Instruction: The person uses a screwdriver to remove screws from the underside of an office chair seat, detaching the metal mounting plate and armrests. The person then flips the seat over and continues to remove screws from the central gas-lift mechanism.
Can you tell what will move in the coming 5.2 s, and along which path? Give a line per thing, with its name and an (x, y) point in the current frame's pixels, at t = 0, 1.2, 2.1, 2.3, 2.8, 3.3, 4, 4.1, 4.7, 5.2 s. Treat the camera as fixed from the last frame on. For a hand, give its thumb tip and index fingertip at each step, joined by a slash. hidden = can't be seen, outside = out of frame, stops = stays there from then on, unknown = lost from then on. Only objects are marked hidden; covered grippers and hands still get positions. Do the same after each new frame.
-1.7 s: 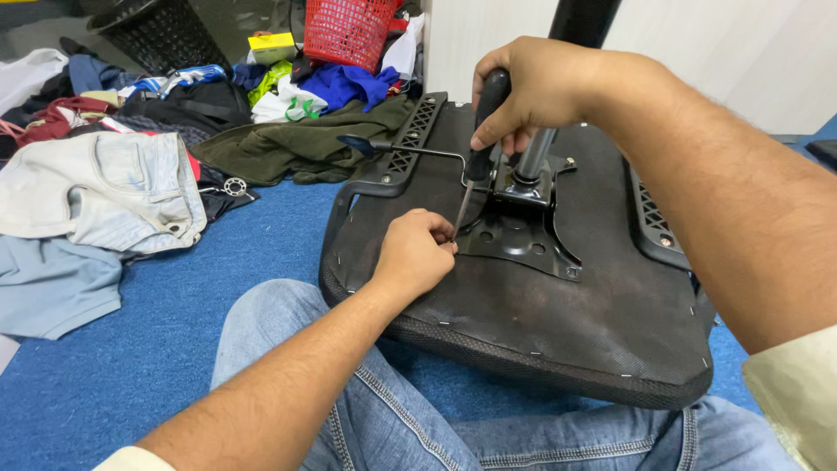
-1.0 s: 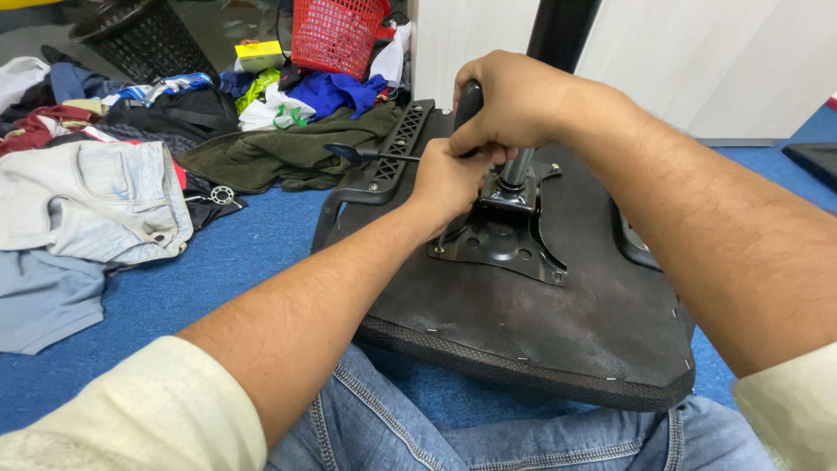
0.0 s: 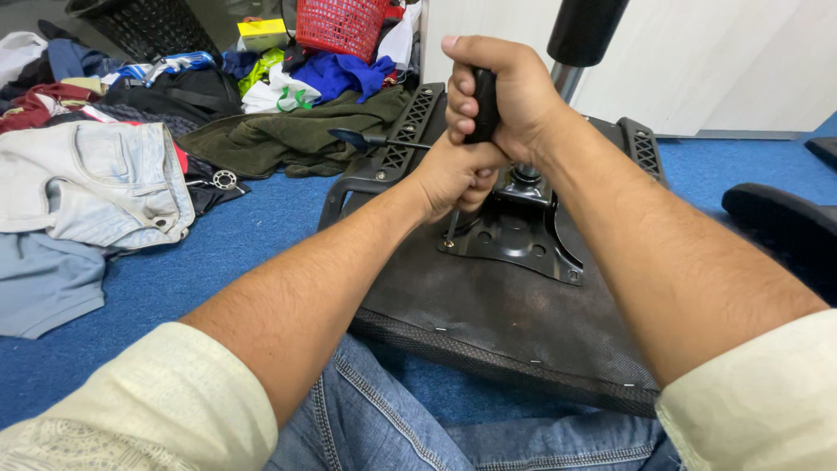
black-handled screwdriver: (472, 147) (463, 154) (510, 185) (605, 226) (738, 266) (785, 340) (743, 400) (749, 408) (710, 393) (773, 382)
left hand: (509, 158)/(474, 163) (494, 166)/(469, 169) (512, 231)/(514, 213) (498, 239)/(505, 218) (570, 277)/(573, 268) (568, 268)/(567, 264) (661, 304)/(667, 302) (661, 298)/(666, 297) (664, 321)/(675, 323) (564, 260)/(562, 247)
right hand: (449, 38)/(471, 84) (450, 40)/(452, 86) (488, 169)/(499, 176) (633, 191)/(622, 195) (791, 243)/(775, 262) (800, 318)/(791, 335) (783, 380)/(786, 390) (765, 375)/(768, 384) (681, 392)/(694, 395) (725, 353)/(742, 339)

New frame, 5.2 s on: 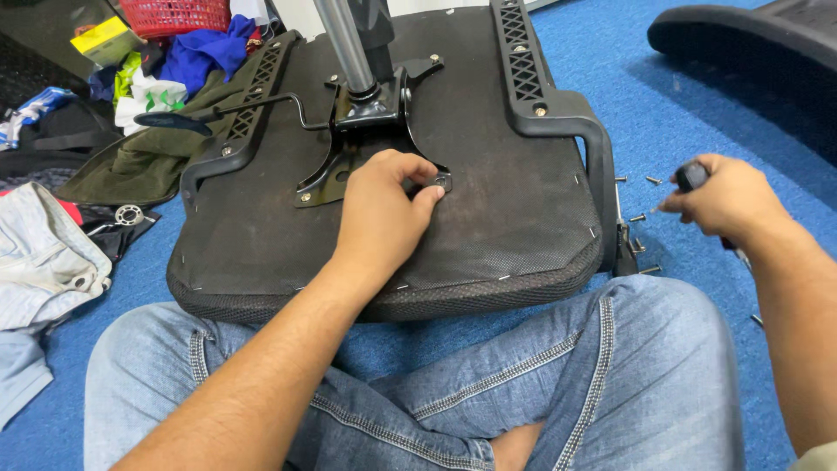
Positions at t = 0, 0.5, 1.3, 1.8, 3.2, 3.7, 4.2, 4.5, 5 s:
black-handled screwdriver: (717, 222) (628, 142) (730, 226) (674, 259) (546, 166) (500, 131) (480, 145) (482, 145) (488, 146)
small silver screw: (658, 209) (545, 141) (654, 215) hidden hidden hidden hidden hidden hidden
small silver screw: hidden hidden hidden hidden (470, 163) (460, 166) (456, 179) (453, 177) (460, 171)
left hand: (437, 188)/(432, 174) (432, 188)/(434, 180) (434, 189)/(434, 182) (439, 191)/(439, 185) (470, 177)/(463, 175) (428, 177)/(437, 163) (436, 179)/(438, 169) (449, 184)/(442, 175) (464, 182)/(452, 171)
right hand: (665, 210)/(680, 189) (557, 139)/(563, 108) (662, 217)/(671, 198) (649, 276)/(659, 262) (474, 156)/(472, 145) (472, 159)/(471, 144) (464, 174)/(463, 157) (460, 184)/(469, 163) (472, 179)/(462, 149)

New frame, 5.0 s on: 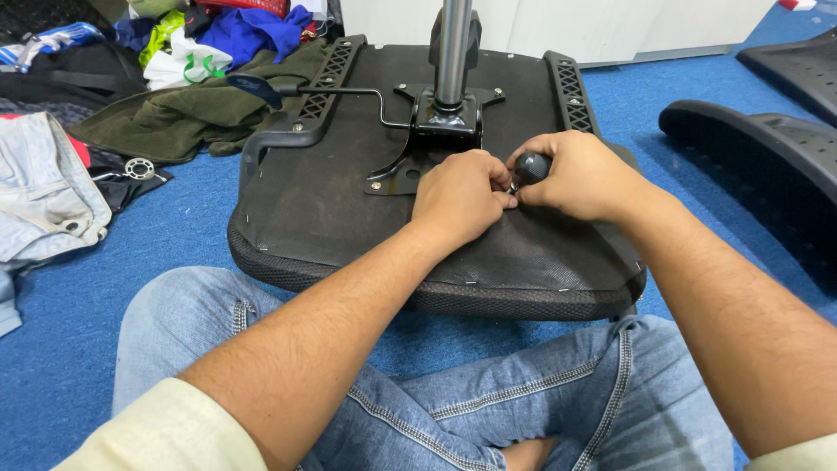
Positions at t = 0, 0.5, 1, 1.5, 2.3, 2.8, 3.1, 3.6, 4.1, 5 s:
black-handled screwdriver: (540, 175) (613, 128) (595, 96) (584, 93) (566, 89) (552, 81) (558, 97) (547, 88) (557, 74) (557, 72)
left hand: (515, 201)/(505, 189) (507, 194)/(500, 189) (503, 198)/(502, 194) (503, 198)/(501, 197) (502, 199)/(503, 196) (501, 197)/(498, 195) (507, 207)/(497, 197) (513, 199)/(502, 197) (508, 194)/(502, 187) (507, 185)/(503, 181)
right hand: (521, 200)/(515, 173) (595, 33)/(606, 38) outside outside outside (589, 20)/outside (562, 34)/outside (549, 10)/outside outside outside

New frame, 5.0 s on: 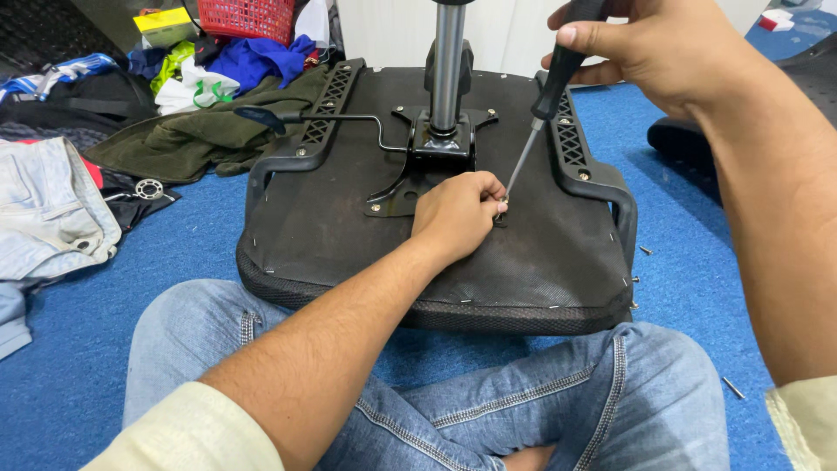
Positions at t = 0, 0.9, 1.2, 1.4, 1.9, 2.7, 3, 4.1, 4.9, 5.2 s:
black-handled screwdriver: (548, 99) (564, 119) (585, 95) (586, 97) (576, 104) (561, 101) (556, 103) (548, 98) (543, 107) (549, 106)
left hand: (505, 204)/(500, 200) (519, 223)/(506, 210) (504, 187)/(494, 197) (505, 198)/(498, 203) (507, 205)/(499, 202) (508, 208)/(497, 203) (508, 211)/(497, 204) (505, 211)/(494, 207) stops
right hand: (570, 32)/(565, 14) (575, 72)/outside (606, 42)/(628, 9) (606, 42)/(626, 12) (594, 51)/(613, 20) (573, 45)/(592, 7) (569, 55)/outside (554, 55)/outside (564, 53)/(563, 14) (575, 48)/(566, 8)

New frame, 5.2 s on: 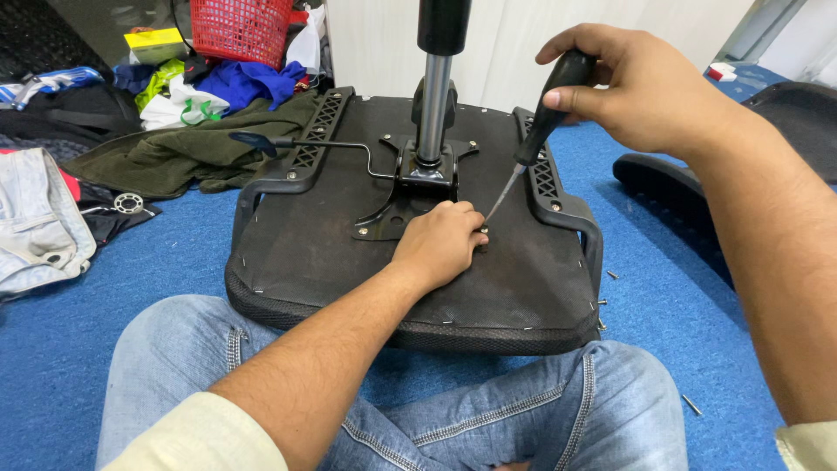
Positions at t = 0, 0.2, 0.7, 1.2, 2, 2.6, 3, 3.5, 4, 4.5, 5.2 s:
left hand: (486, 236)/(480, 229) (483, 242)/(473, 238) (484, 243)/(486, 240) (482, 242)/(479, 236) stops
right hand: (553, 100)/(545, 65) (552, 100)/(540, 65) (546, 113)/(540, 72) (561, 110)/(561, 78) (567, 107)/(573, 81) (555, 108)/(567, 83) (555, 108)/(561, 78) (557, 114)/(575, 87) (557, 93)/(563, 62) (554, 102)/(549, 59) (568, 104)/(560, 95)

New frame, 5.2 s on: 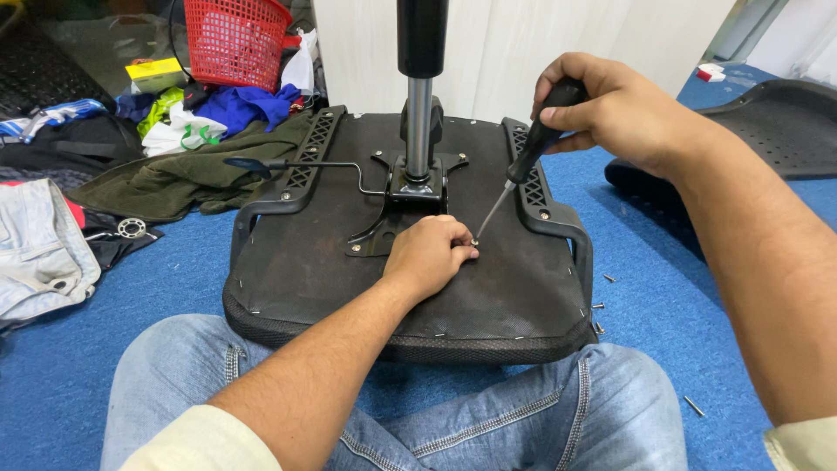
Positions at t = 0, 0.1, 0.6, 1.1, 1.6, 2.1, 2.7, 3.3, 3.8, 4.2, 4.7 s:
left hand: (477, 253)/(468, 247) (476, 253)/(469, 248) (475, 252)/(471, 247) (480, 261)/(467, 249) (479, 253)/(467, 252) (478, 253)/(466, 254) (479, 254)/(468, 256) (477, 253)/(469, 247) (477, 255)/(466, 252) (465, 229)/(475, 211) (499, 197)/(500, 192)
right hand: (547, 112)/(539, 104) (551, 113)/(540, 101) (537, 113)/(537, 100) (519, 112)/(531, 101) (554, 115)/(545, 102) (560, 110)/(555, 98) (558, 115)/(553, 103) (536, 126)/(560, 124) (520, 131)/(550, 108) (524, 118)/(559, 115) (524, 106)/(527, 78)

